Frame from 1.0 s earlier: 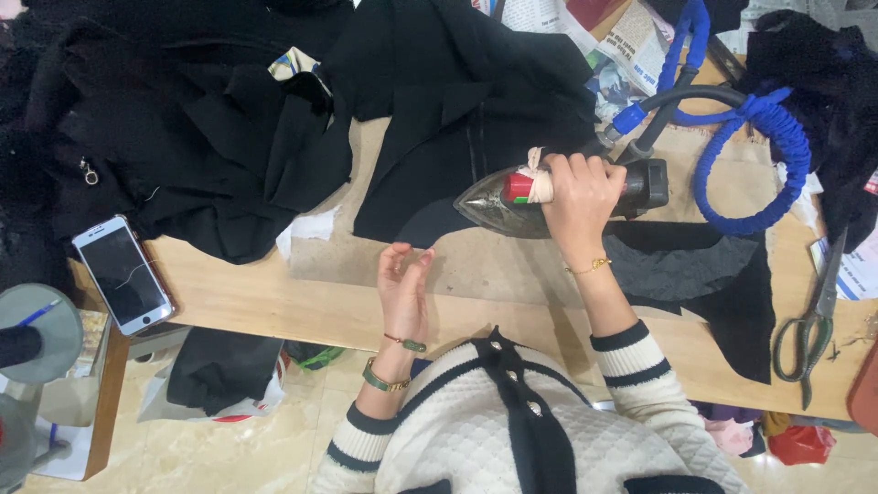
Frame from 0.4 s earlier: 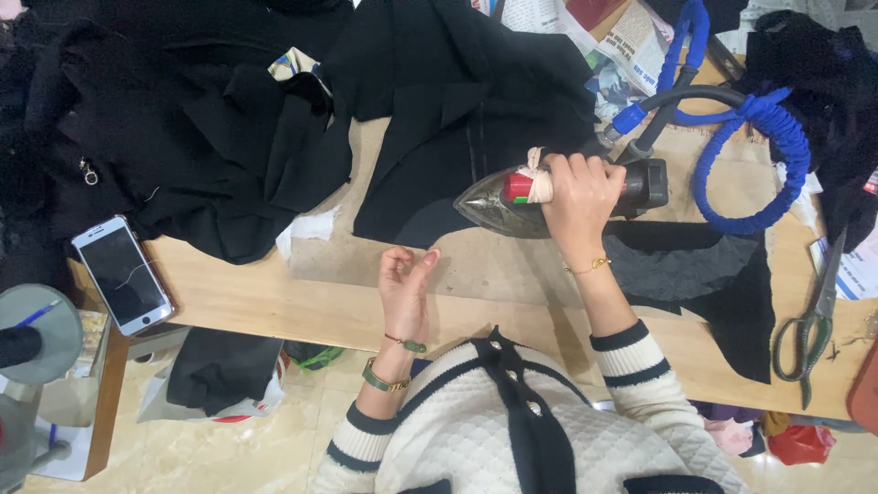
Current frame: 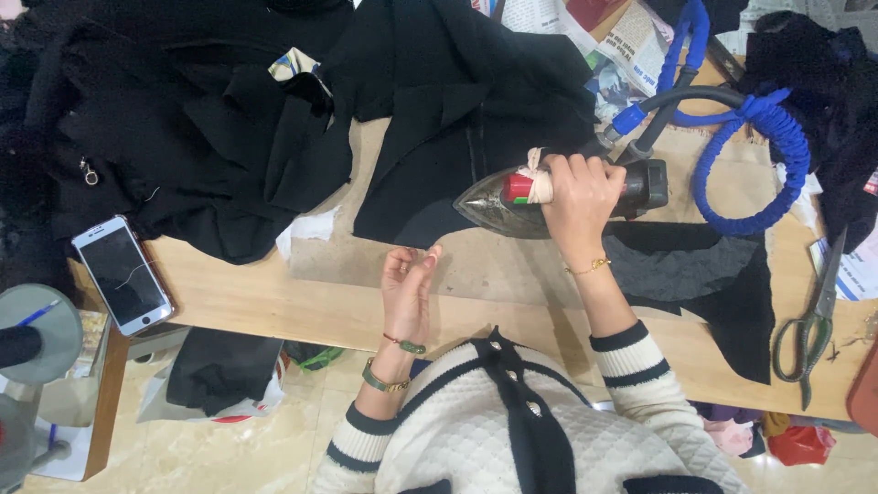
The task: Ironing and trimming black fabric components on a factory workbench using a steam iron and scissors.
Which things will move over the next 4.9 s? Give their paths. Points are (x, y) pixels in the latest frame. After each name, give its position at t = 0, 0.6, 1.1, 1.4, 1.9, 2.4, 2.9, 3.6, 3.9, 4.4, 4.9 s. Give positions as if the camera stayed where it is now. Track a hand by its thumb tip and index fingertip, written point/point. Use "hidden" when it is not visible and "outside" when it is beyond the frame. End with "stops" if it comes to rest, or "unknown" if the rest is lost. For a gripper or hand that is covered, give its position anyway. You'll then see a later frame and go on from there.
left hand: (435, 255)/(412, 257) (433, 262)/(413, 255) (434, 261)/(415, 257) (435, 261)/(411, 256) (443, 266)/(415, 262) (440, 263)/(434, 247) (450, 273)/(434, 245) stops
right hand: (551, 166)/(547, 163) (550, 167)/(548, 163) (549, 166)/(546, 161) (549, 167)/(547, 162) (546, 165)/(545, 162) (545, 165)/(544, 162) (541, 170)/(540, 175) (542, 165)/(541, 173) (540, 154)/(541, 165) (539, 149)/(540, 155) (542, 168)/(544, 167)

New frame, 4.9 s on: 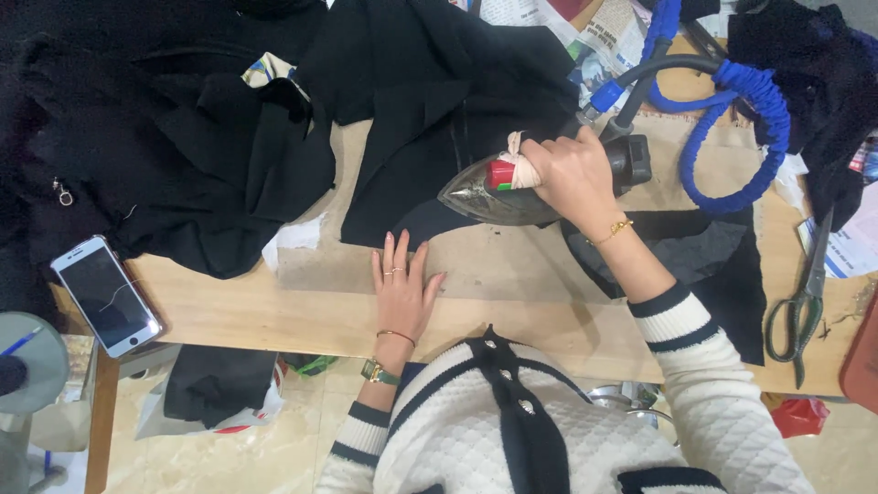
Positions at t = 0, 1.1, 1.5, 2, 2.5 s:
right hand: (527, 163)/(530, 162) (529, 176)/(528, 169) (528, 176)/(528, 168) (527, 175)/(525, 165) (522, 149)/(521, 141)

